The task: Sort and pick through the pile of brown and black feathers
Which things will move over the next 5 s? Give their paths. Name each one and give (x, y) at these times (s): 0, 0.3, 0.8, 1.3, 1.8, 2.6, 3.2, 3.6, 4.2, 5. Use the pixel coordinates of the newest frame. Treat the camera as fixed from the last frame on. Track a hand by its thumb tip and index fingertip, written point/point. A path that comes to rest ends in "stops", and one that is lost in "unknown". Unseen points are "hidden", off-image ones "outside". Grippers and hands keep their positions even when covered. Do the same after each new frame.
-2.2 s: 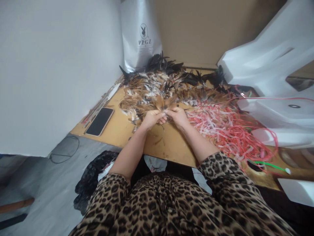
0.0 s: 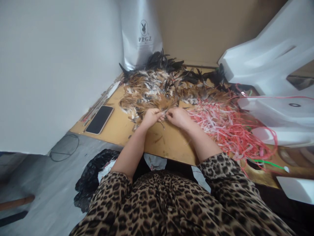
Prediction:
bunch of brown feathers: (162, 105) (162, 104) (162, 104) (152, 97) (153, 99) (160, 103) (160, 102) (161, 102) (164, 104) (159, 101)
left hand: (165, 113)/(164, 116) (166, 113)/(164, 117) (166, 114)/(165, 117) (154, 103)/(155, 106) (156, 104)/(156, 106) (163, 111)/(163, 112) (163, 109)/(164, 111) (165, 111)/(165, 114) (167, 116)/(166, 118) (163, 109)/(163, 112)
right hand: (168, 115)/(168, 117) (167, 113)/(167, 114) (167, 111)/(169, 110) (163, 123)/(165, 124) (166, 115)/(166, 116) (167, 107)/(167, 109) (166, 107)/(168, 109) (165, 108)/(167, 110) (165, 113)/(167, 113) (189, 105)/(190, 106)

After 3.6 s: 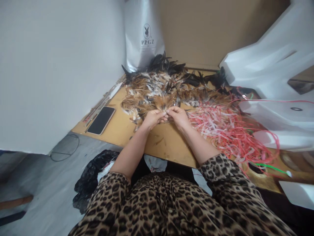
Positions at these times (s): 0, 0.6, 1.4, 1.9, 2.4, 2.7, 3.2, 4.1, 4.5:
pale pink tying strip: hidden hidden hidden hidden hidden (187, 124) (185, 129) (169, 117) (168, 116)
right hand: (167, 110)/(169, 112) (167, 114)/(168, 115) (191, 107)/(191, 108) unknown

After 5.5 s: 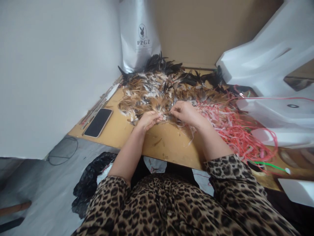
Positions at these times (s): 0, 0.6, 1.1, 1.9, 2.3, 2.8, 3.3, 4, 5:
bunch of brown feathers: (160, 106) (167, 110) (175, 117) (167, 110) (176, 117) (165, 107) (178, 122) (166, 109) (168, 109)
pale pink tying strip: (166, 117) (163, 121) (168, 121) (163, 120) (170, 121) (163, 118) (170, 124) (166, 117) (169, 117)
left hand: (162, 114)/(162, 115) (169, 124)/(167, 126) (171, 123)/(169, 125) (165, 120)/(166, 123) (171, 122)/(170, 125) (165, 116)/(165, 117) (172, 127)/(171, 128) (167, 118)/(166, 119) (168, 119)/(167, 120)
right hand: (173, 112)/(172, 114) (164, 119)/(167, 122) (170, 117)/(170, 116) (165, 118)/(167, 122) (171, 116)/(172, 117) (166, 117)/(166, 119) (172, 122)/(171, 122) (167, 115)/(169, 117) (169, 113)/(173, 114)

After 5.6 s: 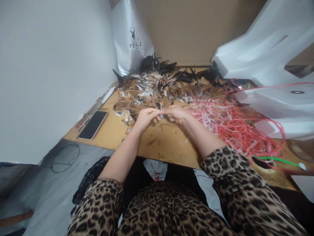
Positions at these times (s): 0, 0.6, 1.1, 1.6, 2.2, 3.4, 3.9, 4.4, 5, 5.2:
pale pink tying strip: (162, 113) (162, 119) (162, 119) (162, 119) (162, 120) (160, 120) (160, 120) stops
left hand: (160, 112)/(162, 113) (162, 116)/(162, 118) (164, 120)/(163, 117) (164, 119)/(162, 119) (163, 119)/(162, 118) (161, 120)/(159, 117) (159, 118)/(160, 116) stops
right hand: (160, 113)/(168, 113) (165, 119)/(167, 122) (162, 117)/(168, 120) (162, 112)/(161, 115) (163, 117)/(162, 119) (163, 118)/(162, 120) (162, 119)/(161, 120) (163, 119)/(162, 120) stops

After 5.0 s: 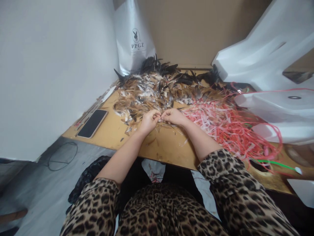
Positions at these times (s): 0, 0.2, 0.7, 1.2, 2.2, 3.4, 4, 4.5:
left hand: (159, 118)/(161, 116) (159, 118)/(161, 116) (158, 117)/(158, 115) (157, 116)/(158, 115) (154, 109)/(154, 109) (159, 113)/(156, 113) (158, 114)/(158, 114) (159, 111)/(156, 112)
right hand: (163, 119)/(162, 119) (163, 119)/(163, 118) (165, 118)/(164, 118) (167, 114)/(167, 115) (169, 101)/(169, 103) (157, 112)/(160, 112) stops

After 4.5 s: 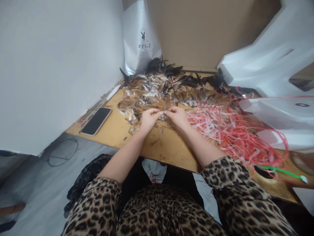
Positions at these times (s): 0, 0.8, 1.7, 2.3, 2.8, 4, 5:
bunch of brown feathers: (163, 106) (163, 106) (164, 106) (185, 91) (186, 94) hidden hidden
left hand: (164, 112)/(161, 112) (165, 115)/(163, 115) (165, 115)/(162, 115) (163, 112)/(162, 111) (161, 110)/(161, 111) (156, 108)/(157, 109) (151, 106)/(152, 107)
right hand: (164, 111)/(167, 114) (164, 111)/(167, 113) (165, 111)/(168, 114) (188, 92)/(192, 97) (188, 99)/(188, 101) (187, 99)/(185, 99) (178, 111)/(174, 110)

